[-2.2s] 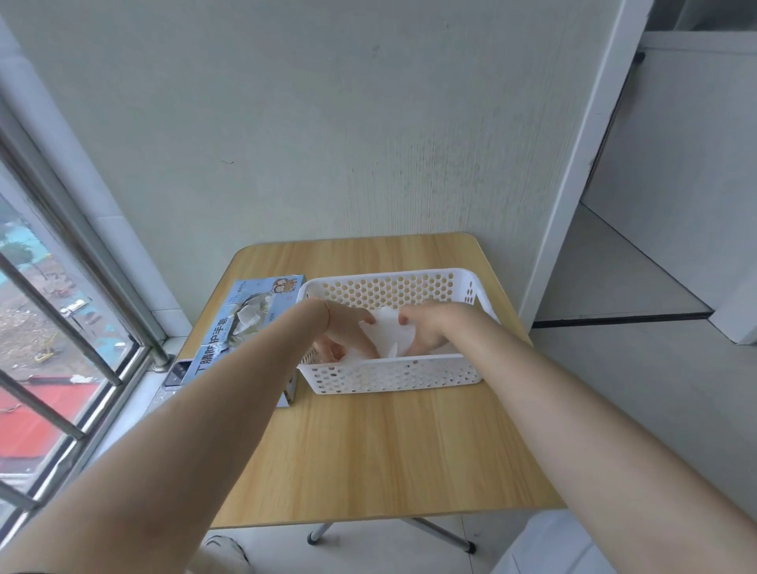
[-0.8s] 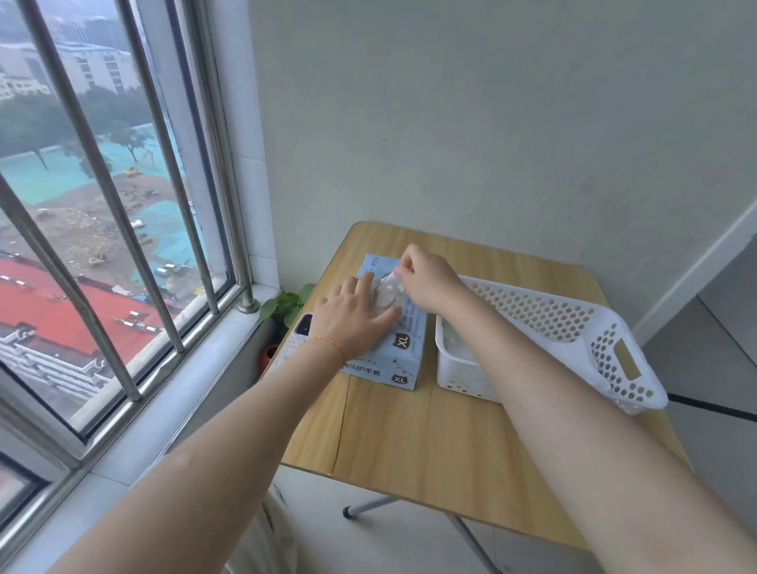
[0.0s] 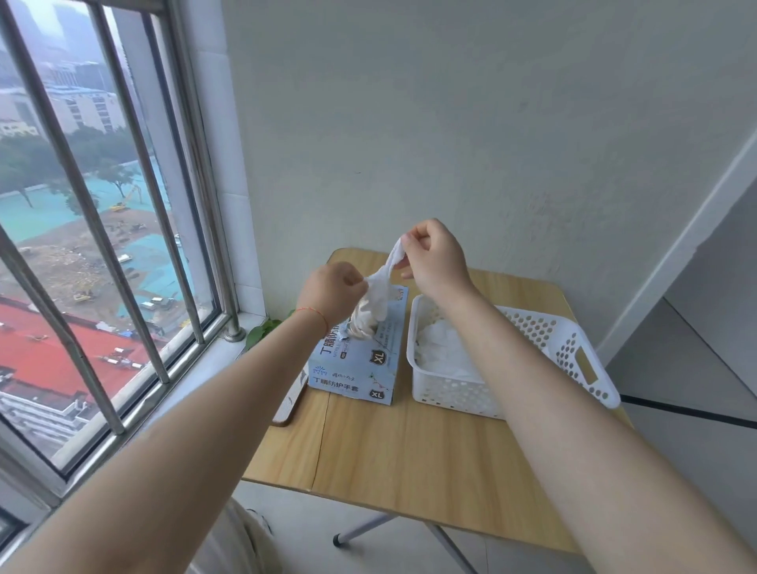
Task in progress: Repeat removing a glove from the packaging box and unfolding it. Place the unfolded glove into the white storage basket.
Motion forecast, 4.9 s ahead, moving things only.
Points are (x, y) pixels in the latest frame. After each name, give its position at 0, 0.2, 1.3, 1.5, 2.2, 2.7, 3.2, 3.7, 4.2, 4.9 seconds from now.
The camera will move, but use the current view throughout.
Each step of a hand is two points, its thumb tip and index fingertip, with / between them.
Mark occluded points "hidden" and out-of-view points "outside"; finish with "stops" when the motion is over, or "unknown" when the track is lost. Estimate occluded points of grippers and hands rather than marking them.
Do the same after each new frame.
white disposable glove: (375, 293) (375, 290) (384, 306) (384, 302) (393, 291) (389, 295) (465, 342) (464, 355) (462, 357) (468, 359)
left hand: (361, 281)/(361, 286) (372, 256)/(371, 260) (370, 269)/(383, 258) (381, 275)/(379, 272) (399, 291)/(393, 290) (372, 279)/(371, 288) (472, 312)/(467, 323) (465, 315)/(465, 308) (463, 330)/(452, 334) (474, 381)/(478, 336)
right hand: (410, 237)/(408, 242) (403, 268)/(404, 251) (370, 274)/(370, 263) (389, 264)/(381, 257) (419, 190)/(424, 208) (451, 264)/(449, 264) (542, 341)/(533, 335) (556, 342)/(563, 325) (552, 350)/(549, 326) (547, 372)/(528, 359)

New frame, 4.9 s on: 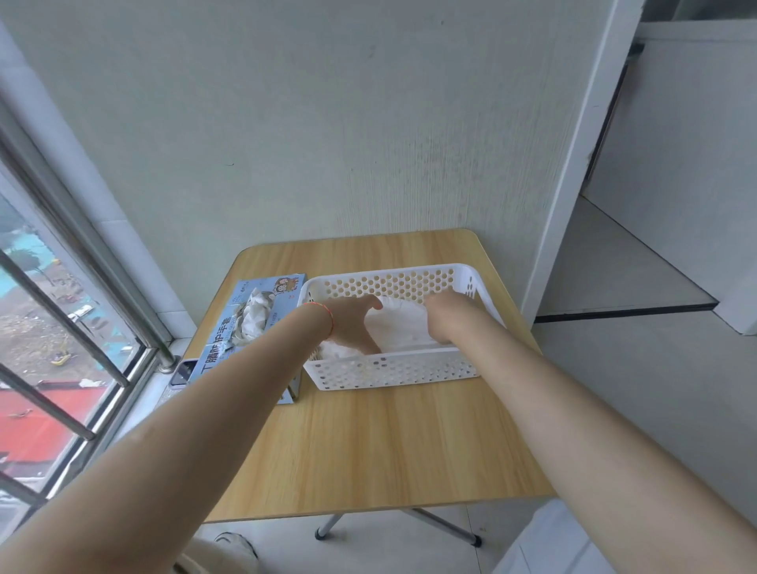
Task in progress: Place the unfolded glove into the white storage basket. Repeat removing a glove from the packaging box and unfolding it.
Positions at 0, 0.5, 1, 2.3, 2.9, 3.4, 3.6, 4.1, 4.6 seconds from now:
white disposable glove: (393, 327) (391, 324) (368, 328) stops
white disposable glove: (253, 315) (253, 315) hidden (218, 303) (213, 295) (182, 241) (184, 307) (233, 329) (220, 319)
left hand: (375, 353)/(379, 305) (397, 338)/(378, 291) (360, 300)/(353, 280) (254, 371)/(229, 296) (222, 264)/(223, 274) (151, 224)/(160, 236) (203, 241)/(213, 278) (245, 340)/(263, 332) (233, 305)/(258, 303)
right hand: (450, 324)/(435, 314) (446, 326)/(426, 301) (414, 299)/(404, 299) (243, 235)/(243, 239) (217, 237)/(239, 236) (269, 223)/(260, 226) (258, 219)/(257, 221) (222, 250)/(250, 262) (312, 243)/(321, 244)

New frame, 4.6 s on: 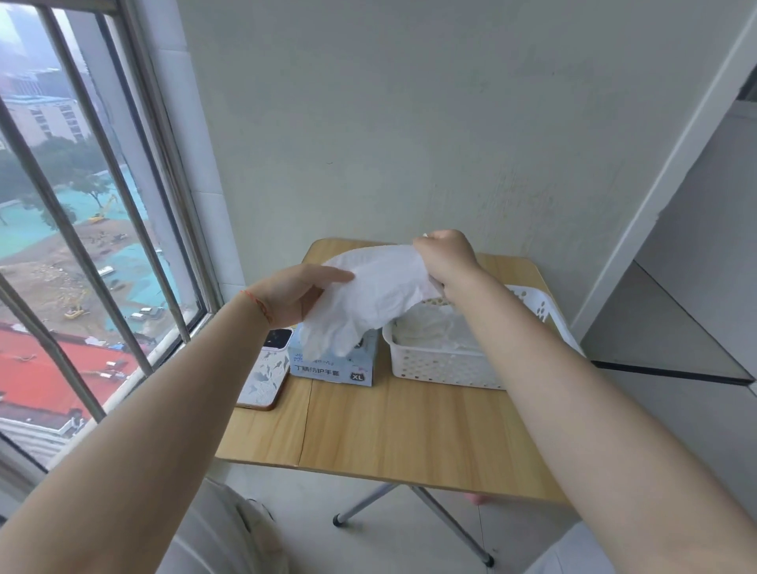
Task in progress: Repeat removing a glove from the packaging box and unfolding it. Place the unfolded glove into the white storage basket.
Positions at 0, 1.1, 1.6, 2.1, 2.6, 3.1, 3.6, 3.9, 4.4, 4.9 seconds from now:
white disposable glove: (369, 290) (505, 323) (498, 324) (510, 328) (503, 329) (420, 329) stops
white disposable glove: (354, 296) (354, 296) (354, 296) (354, 296) (354, 296) (351, 299) (347, 301) (351, 287) (343, 292) (348, 259)
left hand: (355, 283)/(366, 287) (466, 345)/(438, 330) (426, 328)/(424, 340) (465, 329)/(449, 314) (454, 355)/(454, 318) (413, 265)/(414, 266) (338, 286)/(338, 285) (352, 271)/(343, 261) (342, 264)/(339, 255) (357, 297)/(329, 256)
right hand: (422, 244)/(437, 245) (522, 310)/(521, 293) (526, 322)/(524, 298) (535, 319)/(527, 296) (485, 358)/(504, 329) (450, 285)/(448, 291) (364, 280)/(366, 287) (357, 251)/(357, 257) (357, 269)/(363, 275) (353, 203)/(359, 212)

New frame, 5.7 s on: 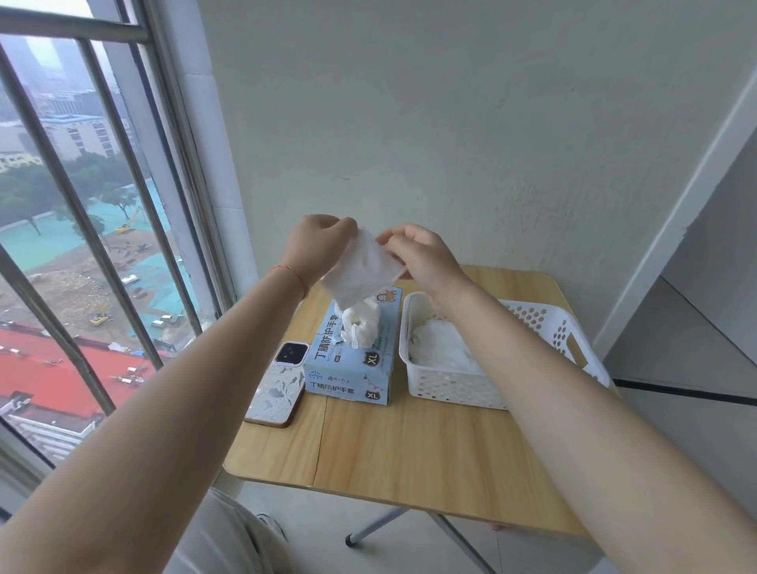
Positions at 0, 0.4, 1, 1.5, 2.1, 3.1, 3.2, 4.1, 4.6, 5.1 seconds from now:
white disposable glove: (361, 270) (338, 326) (358, 338) (355, 340) (365, 343) (447, 319) (469, 327) (525, 348) (520, 349) (484, 342)
left hand: (344, 229)/(338, 240) (362, 267)/(362, 281) (354, 281)/(360, 289) (357, 321)/(348, 324) (358, 305)/(349, 310) (420, 281)/(419, 295) (442, 284)/(441, 299) (466, 343)/(449, 356) (469, 374)/(467, 335) (415, 286)/(418, 293)
right hand: (387, 245)/(376, 244) (359, 293)/(365, 293) (358, 292)/(374, 292) (375, 278)/(377, 279) (379, 265)/(382, 275) (494, 299)/(487, 307) (515, 310)/(509, 309) (557, 344)/(547, 318) (528, 362)/(517, 332) (444, 306)/(441, 308)

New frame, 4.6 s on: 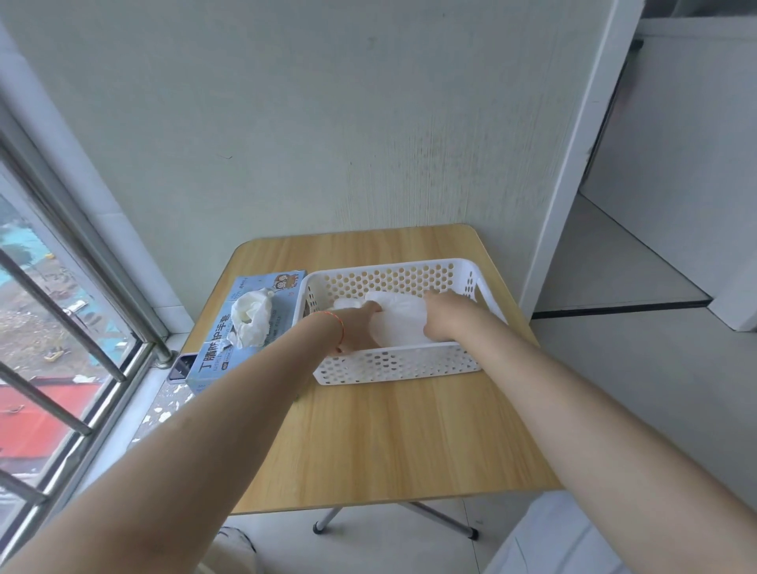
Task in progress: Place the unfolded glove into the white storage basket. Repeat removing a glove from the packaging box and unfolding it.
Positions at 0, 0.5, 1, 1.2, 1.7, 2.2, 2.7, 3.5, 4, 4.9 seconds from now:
white disposable glove: (397, 320) (262, 361) stops
white disposable glove: (251, 317) (248, 318) (245, 320) (239, 314) (232, 310) (224, 312) (219, 316) (192, 272) (184, 328) (177, 373)
left hand: (381, 349)/(379, 307) (300, 268)/(306, 275) (230, 302)/(236, 288) (232, 304)/(231, 295) (209, 278)/(220, 285) (219, 272)/(228, 262) (210, 258)/(218, 251) (208, 209)/(199, 217) (199, 265)/(212, 267) (227, 325)/(246, 311)
right hand: (440, 323)/(430, 293) (335, 284)/(335, 287) (265, 303)/(278, 305) (262, 278)/(262, 289) (263, 262)/(270, 272) (258, 264)/(268, 279) (245, 270)/(243, 268) (267, 206)/(260, 202) (238, 263)/(248, 271) (216, 263)/(219, 269)

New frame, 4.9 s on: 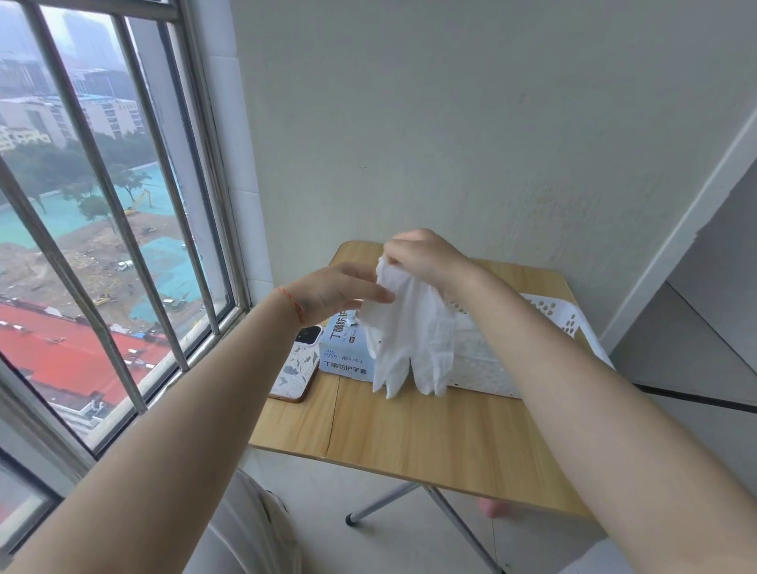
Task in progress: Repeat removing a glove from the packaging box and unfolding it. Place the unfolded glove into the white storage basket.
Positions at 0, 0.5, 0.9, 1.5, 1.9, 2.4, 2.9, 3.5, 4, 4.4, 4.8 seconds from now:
white disposable glove: (409, 325) (397, 308) (457, 311) (500, 335) (512, 337) (455, 335) stops
white disposable glove: hidden hidden hidden (369, 298) (369, 298) (369, 298) (378, 311) (381, 305) (389, 282) stops
left hand: (391, 304)/(403, 297) (370, 293)/(378, 297) (450, 281)/(441, 292) (471, 307)/(480, 299) (492, 340)/(478, 315) (468, 313)/(462, 304) (363, 279)/(368, 281) (368, 272)/(367, 276) (374, 263)/(380, 253) (370, 262)/(368, 259) (351, 288)/(361, 284)
right hand: (392, 253)/(400, 258) (435, 248)/(448, 248) (515, 292)/(510, 293) (548, 320)/(564, 305) (552, 327)/(555, 301) (503, 316)/(499, 305) (391, 293)/(398, 299) (375, 276)/(395, 275) (411, 256)/(420, 258) (399, 276)/(409, 272) (411, 256)/(409, 259)

